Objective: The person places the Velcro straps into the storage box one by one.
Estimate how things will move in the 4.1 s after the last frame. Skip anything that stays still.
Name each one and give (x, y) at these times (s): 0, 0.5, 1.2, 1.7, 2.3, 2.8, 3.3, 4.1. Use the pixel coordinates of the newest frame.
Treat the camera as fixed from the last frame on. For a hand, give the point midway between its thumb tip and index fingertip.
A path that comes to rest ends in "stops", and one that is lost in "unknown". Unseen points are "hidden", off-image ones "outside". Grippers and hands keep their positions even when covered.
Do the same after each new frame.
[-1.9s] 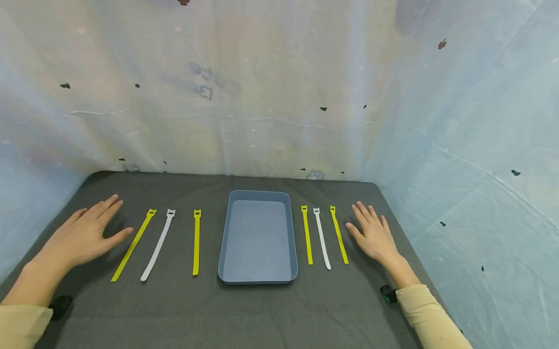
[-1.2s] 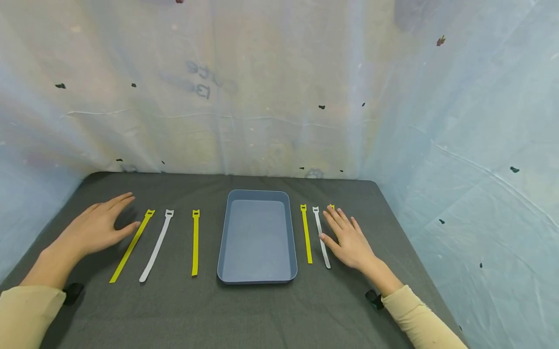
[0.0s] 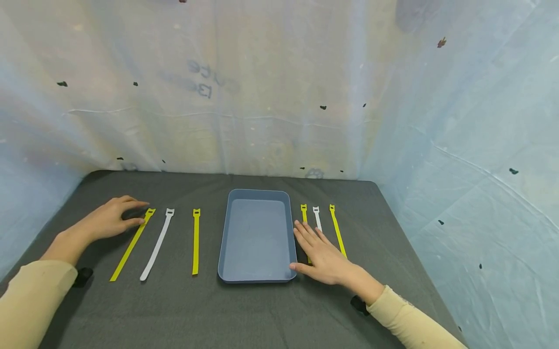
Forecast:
yellow Velcro strap: (133, 243) (133, 243) (133, 245) (132, 244) (133, 244) (134, 244) (140, 235) (170, 221)
left hand: (141, 214) (143, 216) (144, 216) (141, 217) (140, 218) (142, 215) (146, 207) (169, 191)

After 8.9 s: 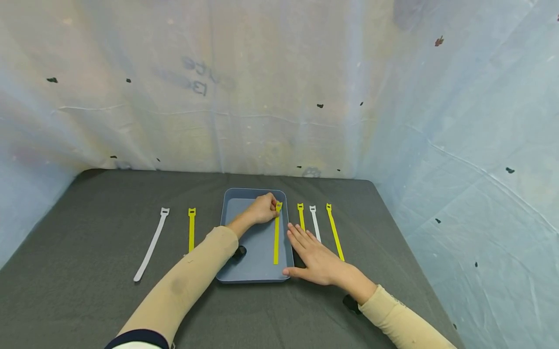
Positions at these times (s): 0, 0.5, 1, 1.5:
left hand: (274, 210) (275, 209) (275, 207) (275, 196)

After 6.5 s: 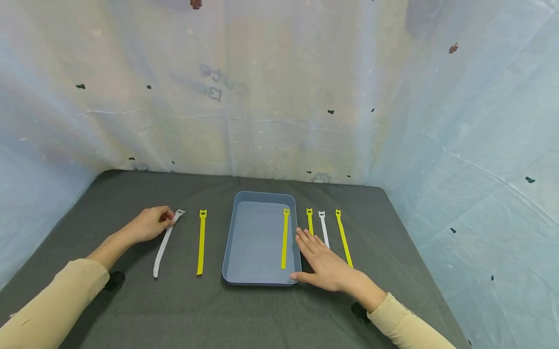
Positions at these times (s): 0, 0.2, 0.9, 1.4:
white Velcro strap: (163, 243) (163, 243) (165, 239) (178, 233)
left hand: (169, 222) (169, 221) (171, 212) (180, 207)

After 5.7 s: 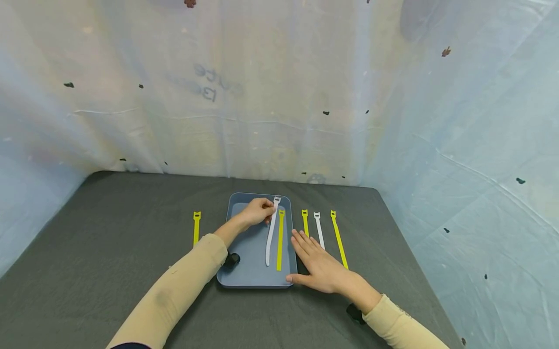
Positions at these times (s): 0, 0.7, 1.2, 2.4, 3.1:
left hand: (272, 209) (269, 214) (268, 217) (268, 208) (262, 194)

